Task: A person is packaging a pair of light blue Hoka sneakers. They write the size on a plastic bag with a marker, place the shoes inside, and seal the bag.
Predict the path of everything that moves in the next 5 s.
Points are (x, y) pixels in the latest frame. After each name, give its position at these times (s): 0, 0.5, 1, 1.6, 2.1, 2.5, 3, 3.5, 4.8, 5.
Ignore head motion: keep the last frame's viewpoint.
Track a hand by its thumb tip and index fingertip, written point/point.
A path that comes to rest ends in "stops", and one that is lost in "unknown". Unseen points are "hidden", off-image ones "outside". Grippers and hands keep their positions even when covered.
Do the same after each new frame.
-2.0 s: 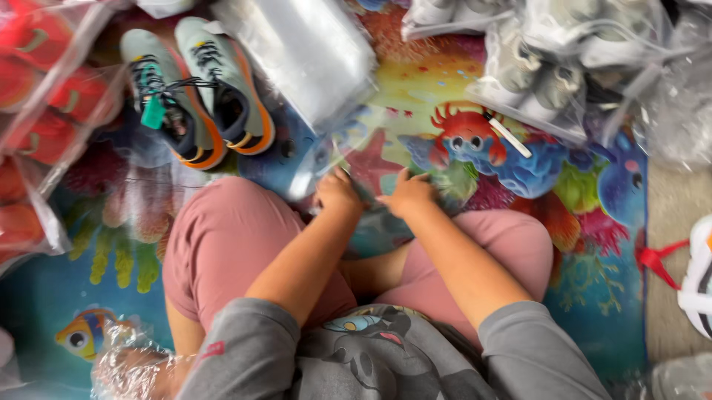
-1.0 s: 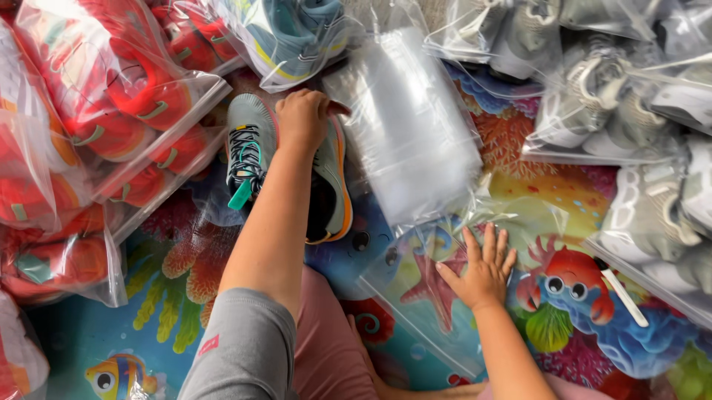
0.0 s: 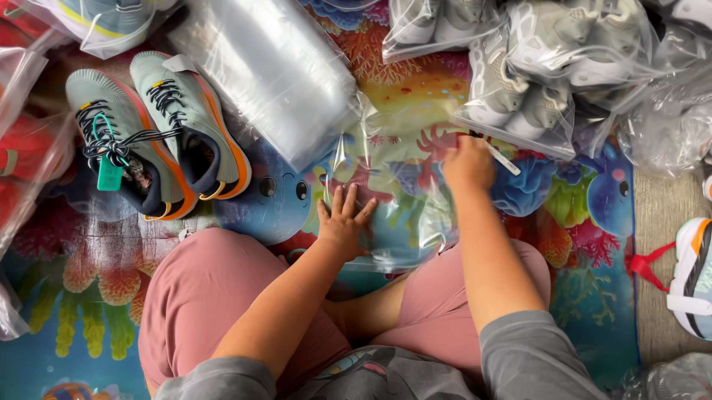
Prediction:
clear plastic zip bag: (395, 183) (409, 177) (416, 176) (372, 146) (377, 151) (372, 177) stops
white marker with black cap: (497, 156) (463, 157) (424, 188) (389, 155) (387, 191) (427, 246) (427, 276) (448, 194) (390, 170) (407, 195)
left hand: (368, 262)/(376, 206) (390, 247)/(388, 192) (383, 157)/(338, 153) (315, 98)/(306, 100) (363, 198)/(356, 191) (396, 276)/(385, 275) (407, 305)/(400, 312) (361, 224)/(340, 202) (355, 248)/(334, 206) (355, 248)/(333, 205)
right hand: (450, 149)/(458, 137) (469, 171)/(472, 172) (412, 220)/(444, 182) (379, 178)/(398, 151) (386, 205)/(384, 185) (443, 232)/(442, 236) (431, 254)/(422, 246) (482, 175)/(434, 186) (383, 175)/(386, 170) (402, 198)/(404, 197)

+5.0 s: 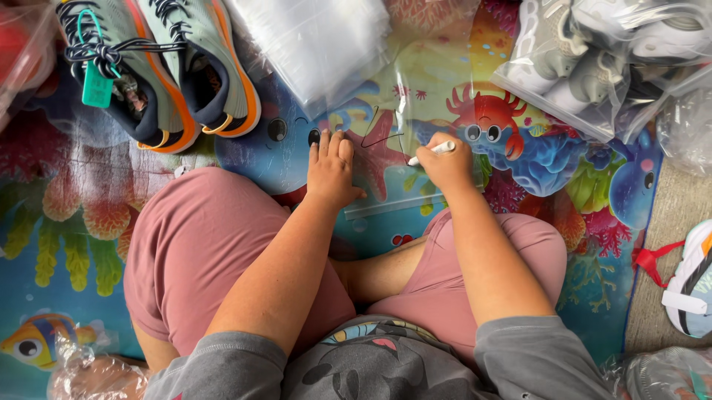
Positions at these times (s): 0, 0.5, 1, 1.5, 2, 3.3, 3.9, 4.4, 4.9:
clear plastic zip bag: (403, 124) (403, 124) (403, 124) (403, 124) (403, 124) (399, 128) (358, 139) (357, 150) (353, 152)
white marker with black cap: (432, 152) (455, 131) (468, 143) (470, 234) (469, 292) (553, 157) stops
left hand: (366, 205)/(348, 155) (365, 207)/(347, 157) (366, 206)/(348, 155) (388, 208)/(391, 203) (399, 265)/(402, 251) (363, 246)/(372, 204) (379, 238)/(366, 204) (391, 225)/(381, 204) (373, 196)/(374, 205)
right hand: (424, 156)/(426, 155) (446, 130)/(448, 128) (459, 143)/(461, 144) (464, 213)/(457, 216) (449, 255)/(448, 267) (445, 171)/(437, 191) (390, 185)/(406, 176) (379, 181)/(385, 193) (371, 190)/(372, 200)

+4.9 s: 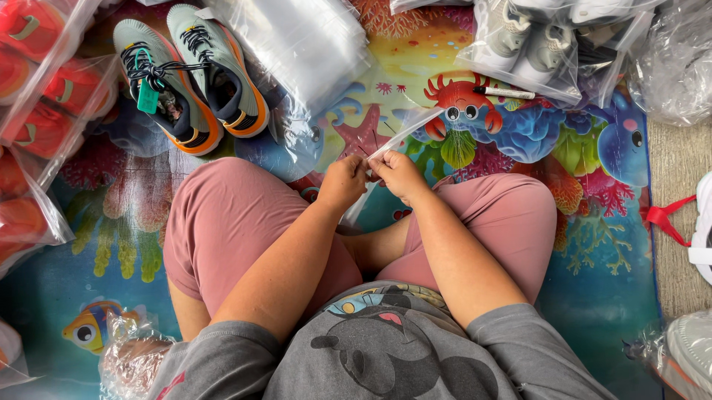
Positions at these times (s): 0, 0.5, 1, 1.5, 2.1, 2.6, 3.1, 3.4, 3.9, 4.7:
clear plastic zip bag: (345, 128) (338, 131) (337, 134) (335, 136) (336, 135) (324, 133) (347, 119) (357, 119) (376, 86) (339, 85)
left hand: (368, 166)/(371, 176) (378, 180)/(368, 173) (364, 173)/(368, 181) (385, 190)/(372, 178) (370, 164)/(369, 170) (254, 122)/(260, 122) (366, 166)/(372, 171) (349, 152)/(363, 135) (347, 141)/(360, 138) (350, 114)/(344, 116)
right hand: (365, 162)/(369, 172) (368, 162)/(367, 174) (364, 169)/(366, 181) (373, 167)/(370, 174) (363, 164)/(366, 174) (393, 177)/(395, 189) (413, 152)/(417, 119) (364, 178)/(383, 132) (475, 105)/(474, 108) (215, 153)/(195, 120)

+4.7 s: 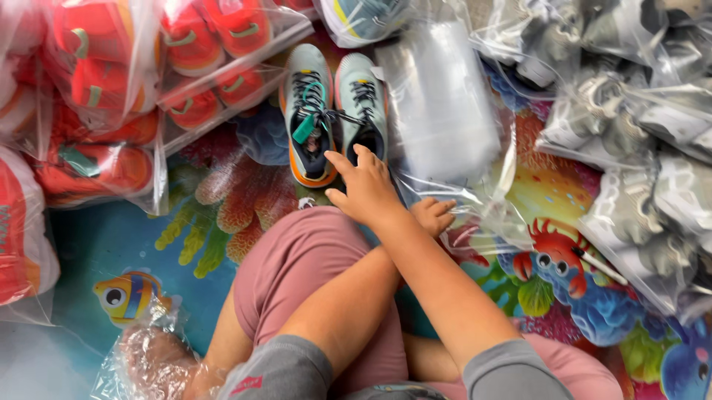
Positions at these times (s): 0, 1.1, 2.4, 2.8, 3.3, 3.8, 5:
clear plastic zip bag: (462, 183) (417, 135) (426, 145) (416, 141) (396, 140) (385, 136) (370, 143)
pair of light blue and orange sneakers: (334, 113) (501, 249) (466, 251) (473, 242) (464, 243) (442, 248) (441, 224)
left hand: (468, 222)/(461, 221) (435, 210)/(439, 198) (433, 206)/(437, 177) (425, 201)/(431, 205) (410, 212)/(413, 206) (395, 183)/(399, 185) (398, 211)/(426, 204)
right hand: (331, 196)/(330, 158) (562, 361)/(559, 312) (496, 331)/(508, 307) (498, 327)/(513, 300) (465, 314)/(485, 306) (489, 322)/(503, 301) (461, 297)/(481, 278)

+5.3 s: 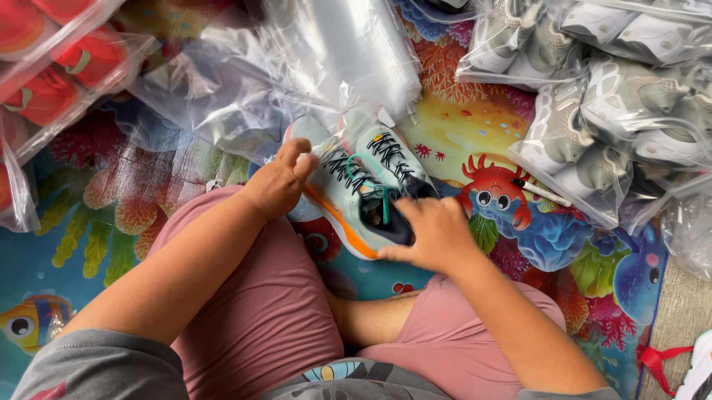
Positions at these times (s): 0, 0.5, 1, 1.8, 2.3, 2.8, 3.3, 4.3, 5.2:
clear plastic zip bag: (250, 100) (247, 98) (375, 104) (387, 110) (386, 114) (381, 142) (383, 142) (393, 145) (375, 161)
pair of light blue and orange sneakers: (362, 180) (361, 185) (387, 218) (377, 215) (372, 204) (370, 209) (374, 209) (384, 187) (369, 210)
left hand: (302, 177)/(319, 166) (302, 177)/(306, 177) (350, 161)/(342, 137) (336, 158)/(334, 160) (322, 196)/(323, 198) (309, 220)/(316, 221) (334, 195)/(323, 196) (344, 210)/(343, 208) (363, 213)/(339, 221)
right hand: (378, 259)/(401, 211) (386, 129)/(368, 114) (450, 178)/(449, 177) (432, 222)/(432, 220) (430, 216)/(425, 213) (414, 249)/(410, 243) (397, 223)/(396, 233) (361, 233)/(361, 215) (418, 225)/(399, 234)

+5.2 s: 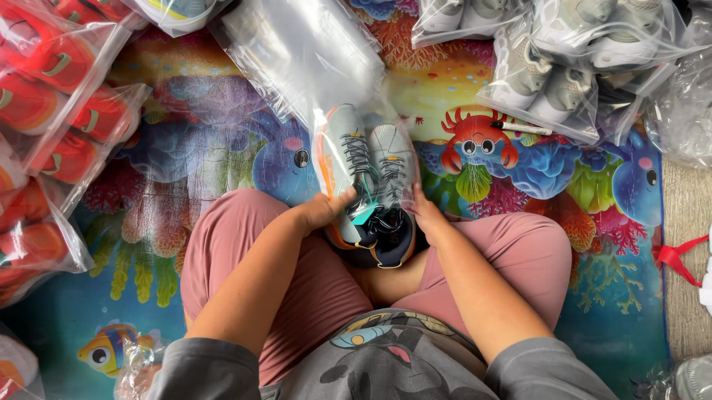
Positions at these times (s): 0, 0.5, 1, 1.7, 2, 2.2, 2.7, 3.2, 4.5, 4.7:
clear plastic zip bag: (362, 139) (375, 142) (389, 148) (392, 76) (381, 113) (386, 123) (390, 121) (391, 122) (392, 134) (390, 133)
pair of light blue and orange sneakers: (367, 183) (384, 167) (386, 147) (388, 63) (382, 107) (386, 115) (390, 118) (390, 111) (390, 124) (390, 124)
left hand: (361, 185)/(343, 201) (350, 179)/(330, 171) (308, 156)/(299, 171) (324, 131)/(314, 141) (333, 190)/(322, 184) (335, 214)/(323, 215) (395, 183)/(347, 153) (352, 194)/(337, 170) (342, 187)/(326, 187) (335, 209)/(333, 207)
right hand: (414, 186)/(401, 201) (445, 172)/(437, 172) (462, 175)/(468, 165) (490, 103)/(490, 105) (425, 185)/(435, 177) (447, 194)/(456, 182) (414, 195)/(440, 162) (444, 173)/(452, 170) (379, 197)/(371, 215) (404, 202)/(395, 203)

